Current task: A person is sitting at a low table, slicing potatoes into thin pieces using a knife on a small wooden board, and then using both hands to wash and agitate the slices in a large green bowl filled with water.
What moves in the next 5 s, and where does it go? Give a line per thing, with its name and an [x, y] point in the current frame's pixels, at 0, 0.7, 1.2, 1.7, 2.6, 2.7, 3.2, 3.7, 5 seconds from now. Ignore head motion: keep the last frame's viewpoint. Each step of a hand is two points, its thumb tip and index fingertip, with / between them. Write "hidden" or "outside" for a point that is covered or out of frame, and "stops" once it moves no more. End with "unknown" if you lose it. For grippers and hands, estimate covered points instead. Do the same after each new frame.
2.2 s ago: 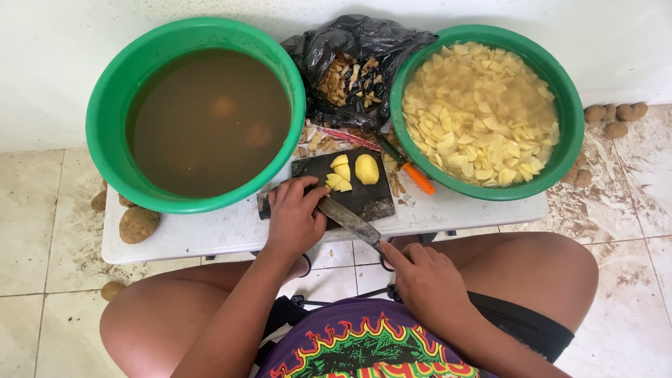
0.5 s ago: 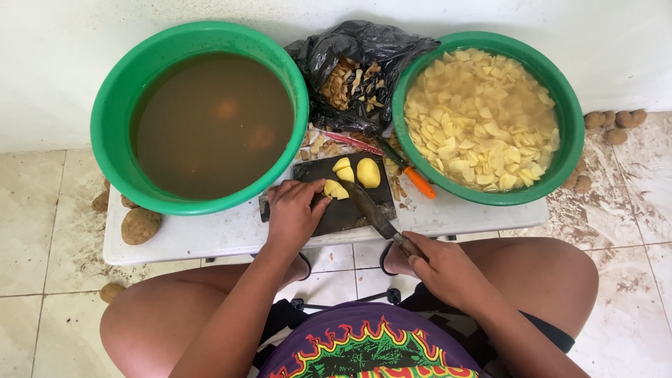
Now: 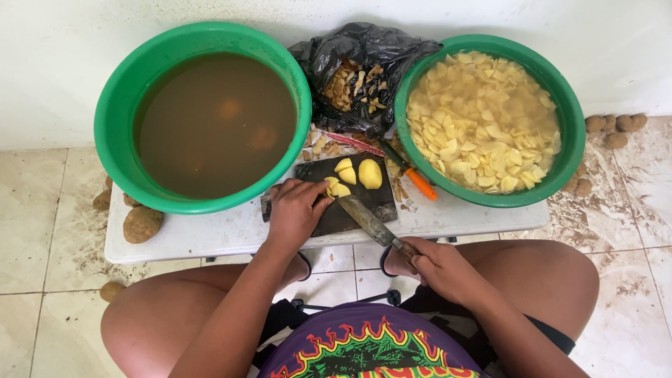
large knife with wooden handle: [381, 232] [380, 230] [383, 225] [383, 226] [529, 160] [530, 158] [542, 151] [487, 158] [460, 179]
left hand: [329, 198]/[327, 181] [325, 197]/[334, 174] [332, 196]/[337, 186] [334, 195]/[336, 189] [471, 125]/[483, 105] [478, 120]/[497, 97] [449, 110]/[456, 107] [332, 197]/[340, 184] [331, 191]/[322, 167]
right hand: [419, 256]/[402, 241] [415, 252]/[399, 238] [417, 245]/[400, 232] [420, 248]/[401, 234] [537, 191]/[546, 173] [539, 190]/[547, 171] [551, 188]/[563, 166] [500, 194]/[510, 166] [475, 212]/[485, 189]

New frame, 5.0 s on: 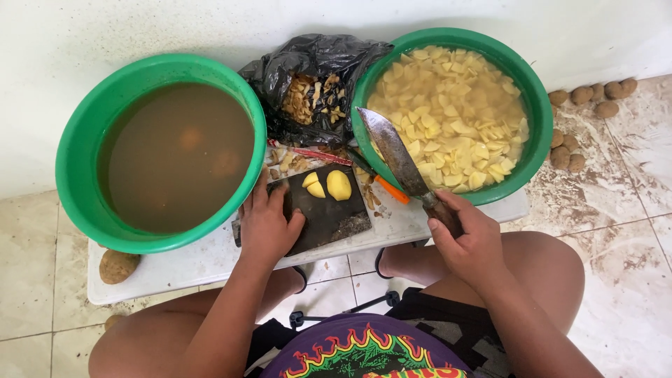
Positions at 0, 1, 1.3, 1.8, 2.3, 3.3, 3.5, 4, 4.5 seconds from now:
large knife with wooden handle: [416, 186] [396, 194] [377, 212] [357, 226] [330, 244] [315, 236] stops
peeled potato wedge: [310, 180] [310, 181] [297, 203] [293, 220] stops
left hand: [296, 210]/[284, 186] [310, 189]/[316, 178] [296, 204]/[300, 196] [289, 231]/[287, 216] [295, 228]/[292, 218] stops
right hand: [434, 219]/[442, 193] [416, 226]/[421, 200] [398, 242]/[401, 213] [378, 257]/[380, 228] [345, 275]/[347, 246] [330, 265]/[332, 246] stops

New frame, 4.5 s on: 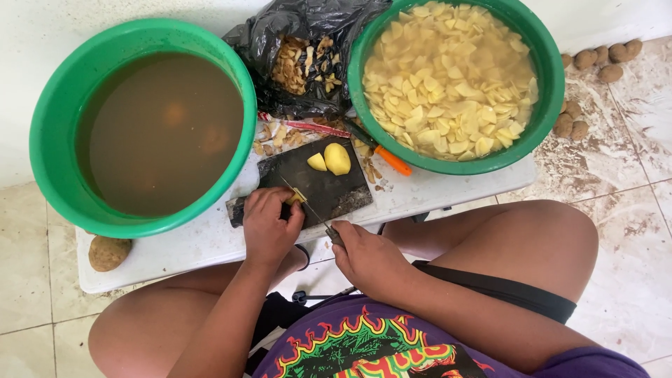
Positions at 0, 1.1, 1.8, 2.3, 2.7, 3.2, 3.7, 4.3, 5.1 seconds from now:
large knife with wooden handle: [317, 216] [324, 215] [319, 217] [320, 220] [323, 223] [331, 228] [333, 226] [329, 227] [330, 230]
right hand: [336, 242]/[336, 226] [344, 252]/[349, 236] [339, 246]/[341, 231] [340, 256]/[341, 234] [346, 262]/[348, 242] [357, 270]/[360, 253] [359, 266]/[360, 244] [356, 268]/[356, 248] [354, 269]/[356, 252]

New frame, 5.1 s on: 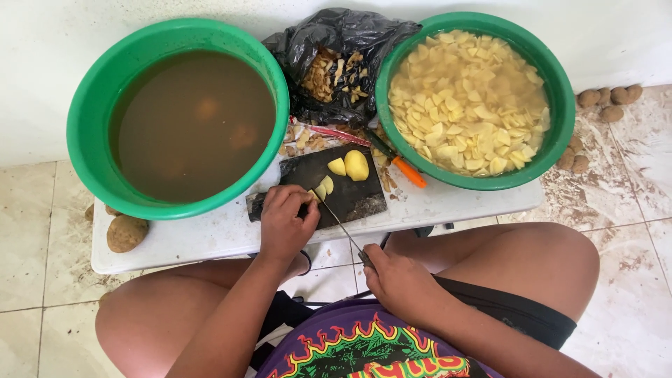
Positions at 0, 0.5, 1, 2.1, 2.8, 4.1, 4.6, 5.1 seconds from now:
large knife with wooden handle: [345, 232] [350, 232] [349, 229] [336, 225] [344, 229] [357, 224] [360, 217] [375, 204]
left hand: [310, 200]/[310, 200] [310, 202]/[311, 200] [310, 203]/[310, 192] [307, 200]/[310, 196] [307, 201]/[310, 196] [312, 201]/[308, 172] [332, 214]/[341, 198] [324, 192]/[321, 191]
right hand: [366, 271]/[368, 256] [370, 272]/[374, 255] [367, 266]/[368, 248] [352, 261]/[356, 250] [365, 268]/[369, 258] [377, 265]/[378, 241] [377, 256]/[378, 231] [386, 243]/[393, 219]

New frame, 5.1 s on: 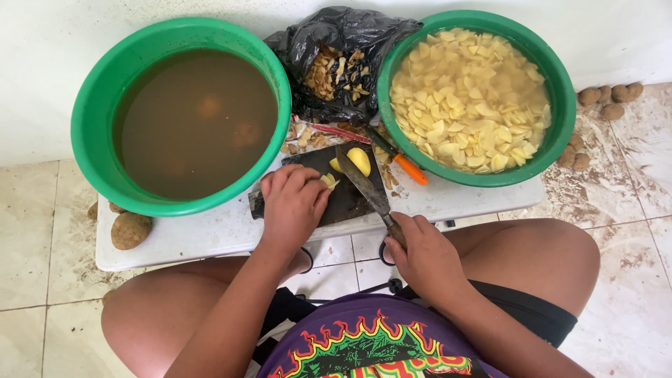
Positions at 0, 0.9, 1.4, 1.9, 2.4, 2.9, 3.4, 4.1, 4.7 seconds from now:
large knife with wooden handle: [377, 201] [335, 209] [334, 206] [338, 210] [334, 208] [335, 210] [345, 223] stops
left hand: [326, 189]/[324, 187] [308, 194]/[309, 187] stops
right hand: [389, 239]/[395, 215] [353, 242]/[354, 221] [352, 243]/[353, 222] [357, 245]/[358, 226] [354, 244]/[355, 224] [355, 247]/[354, 227] [364, 259]/[365, 240] [367, 257]/[367, 232] [365, 259]/[365, 233]

